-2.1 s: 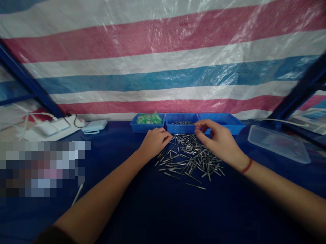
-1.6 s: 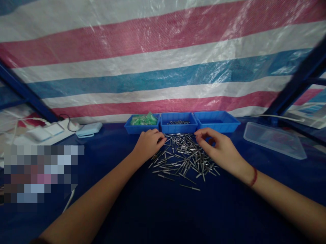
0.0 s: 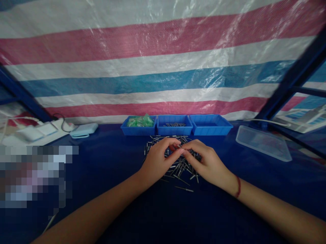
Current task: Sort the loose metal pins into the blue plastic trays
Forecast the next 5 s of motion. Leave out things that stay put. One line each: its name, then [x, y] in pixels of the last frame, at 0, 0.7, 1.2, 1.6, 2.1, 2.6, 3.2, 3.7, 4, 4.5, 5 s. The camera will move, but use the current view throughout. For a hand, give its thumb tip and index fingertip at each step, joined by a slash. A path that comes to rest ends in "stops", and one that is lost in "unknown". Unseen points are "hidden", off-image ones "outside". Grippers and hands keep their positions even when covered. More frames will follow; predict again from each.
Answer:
pile of metal pins: [179, 165] [179, 165] [179, 165] [179, 165] [179, 165] [179, 165] [179, 165] [179, 165] [179, 165] [181, 157] [180, 155]
metal pin: [181, 147] [182, 146] [182, 147] [184, 150] [185, 152] [184, 120] hidden hidden hidden hidden hidden
left hand: [182, 150]/[180, 144] [178, 147]/[180, 144] [178, 148]/[181, 147] [180, 150]/[184, 150] [178, 148]/[184, 144] [142, 122]/[146, 119] [148, 130]/[152, 125] [176, 158]/[181, 148] [178, 162]/[181, 154] [171, 154]/[173, 153] [171, 156]/[171, 147]
right hand: [183, 152]/[179, 153] [186, 149]/[183, 146] [187, 151]/[185, 146] [187, 153]/[186, 151] [186, 153]/[190, 159] [187, 121]/[190, 126] [182, 121]/[182, 123] [202, 139]/[198, 135] [202, 139]/[196, 138] [189, 154]/[188, 141] [195, 148]/[192, 148]

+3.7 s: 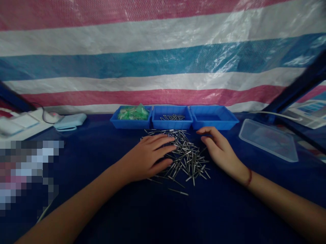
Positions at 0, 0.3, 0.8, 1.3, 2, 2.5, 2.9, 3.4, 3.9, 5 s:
pile of metal pins: [182, 156] [182, 156] [177, 155] [176, 154] [170, 158] [165, 151] [154, 154] [156, 171] stops
metal pin: hidden hidden hidden hidden hidden hidden hidden [171, 144] [167, 156] [166, 160]
left hand: [171, 160]/[178, 148] [173, 164]/[178, 154] [166, 154]/[169, 152] [166, 156]/[166, 146] [162, 183]/[153, 138] [174, 164]/[165, 133] [177, 206]/[171, 148] [168, 166]/[166, 142] [162, 158]/[164, 155] [158, 160]/[163, 155]
right hand: [203, 136]/[198, 132] [202, 137]/[196, 135] [186, 154]/[186, 138] [194, 147]/[191, 147] [186, 194]/[181, 146] [162, 154]/[158, 148] [167, 149]/[164, 150] [175, 145]/[172, 141] [171, 158]/[169, 155] [166, 167]/[167, 163]

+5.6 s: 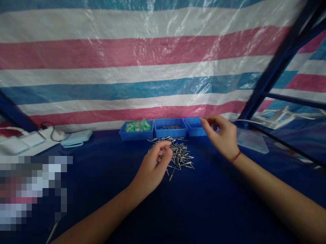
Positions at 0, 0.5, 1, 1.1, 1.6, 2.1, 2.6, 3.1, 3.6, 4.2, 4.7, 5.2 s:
metal pin: [172, 174] [172, 174] [172, 174] [174, 173] [173, 154] [177, 153] [172, 152] [195, 121] hidden hidden hidden hidden
metal pin: hidden hidden hidden hidden hidden hidden hidden hidden [170, 167] [173, 153] stops
left hand: [171, 151]/[173, 144] [171, 158]/[176, 158] [176, 187]/[169, 178] [175, 180]/[169, 178] [171, 154]/[171, 158] [178, 159]/[179, 159] [173, 155]/[173, 154] [171, 151]/[169, 148] [170, 169]/[172, 164] [170, 155]/[172, 156] [175, 157]/[178, 156] [171, 155]/[172, 152]
right hand: [204, 121]/[202, 121] [197, 131]/[195, 129] [194, 134]/[191, 129] [191, 137]/[188, 132] [180, 150]/[177, 149] [179, 155]/[177, 156] [180, 153]/[177, 151] [199, 126]/[197, 128] [194, 133]/[193, 130] [179, 152]/[177, 151] stops

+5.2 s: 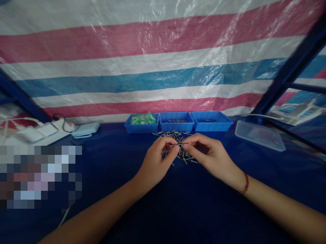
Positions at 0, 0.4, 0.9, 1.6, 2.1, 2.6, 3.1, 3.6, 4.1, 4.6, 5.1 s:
metal pin: [178, 144] [179, 148] [208, 121] hidden hidden hidden hidden hidden hidden hidden hidden
metal pin: hidden hidden hidden hidden [177, 149] [180, 146] [180, 146] [175, 146] [201, 118] hidden hidden
left hand: [177, 148]/[178, 145] [177, 148]/[177, 147] [168, 148]/[174, 149] [173, 158]/[170, 160] [175, 149]/[176, 155] [179, 149]/[181, 152] [179, 150]/[181, 153] [176, 148]/[176, 147] [177, 151]/[178, 144] [172, 161]/[170, 158] [176, 154]/[176, 154]
right hand: [183, 146]/[182, 146] [180, 152]/[177, 154] [209, 117]/[207, 125] [187, 136]/[187, 146] [180, 149]/[177, 149] [181, 148]/[181, 148] [182, 149]/[181, 148] [182, 149]/[179, 147] [200, 124]/[197, 127] [200, 125]/[197, 135] [180, 152]/[180, 158]

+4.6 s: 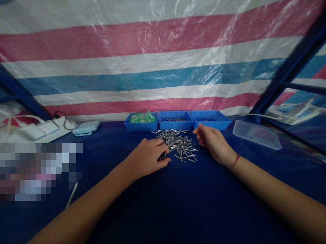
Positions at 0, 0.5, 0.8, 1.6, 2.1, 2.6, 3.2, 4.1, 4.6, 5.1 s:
metal pin: hidden hidden [174, 147] [176, 144] [179, 141] [201, 118] hidden hidden hidden hidden
metal pin: hidden hidden hidden hidden hidden hidden [164, 157] [176, 144] stops
left hand: [169, 158]/[168, 156] [173, 151]/[173, 152] [174, 149]/[176, 145] [173, 143]/[175, 143] [173, 144]/[175, 143] [171, 149]/[173, 144] [165, 159]/[162, 158] [176, 146]/[174, 138] [174, 143]/[174, 144] [172, 143]/[174, 142]
right hand: [198, 124]/[194, 133] [177, 149]/[177, 155] [176, 151]/[175, 155] [176, 149]/[175, 153] [181, 144]/[181, 143] [203, 119]/[203, 121] [201, 125]/[198, 124] [178, 148]/[175, 152] stops

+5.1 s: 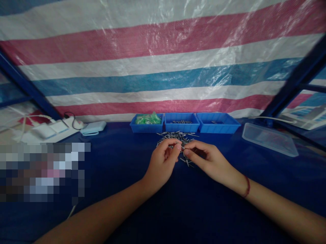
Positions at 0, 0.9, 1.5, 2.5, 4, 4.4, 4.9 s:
metal pin: [183, 148] [214, 114] hidden hidden hidden hidden hidden
left hand: [180, 146]/[181, 145] [174, 144]/[177, 136] [168, 149]/[166, 153] [169, 160]/[166, 161] [179, 155]/[179, 156] [183, 150]/[183, 150] [184, 149]/[185, 150]
right hand: [184, 152]/[182, 155] [215, 118]/[214, 115] [213, 126]/[210, 123] [192, 149]/[187, 147] [185, 157]/[180, 158] [187, 153]/[180, 153] [186, 155]/[182, 159]

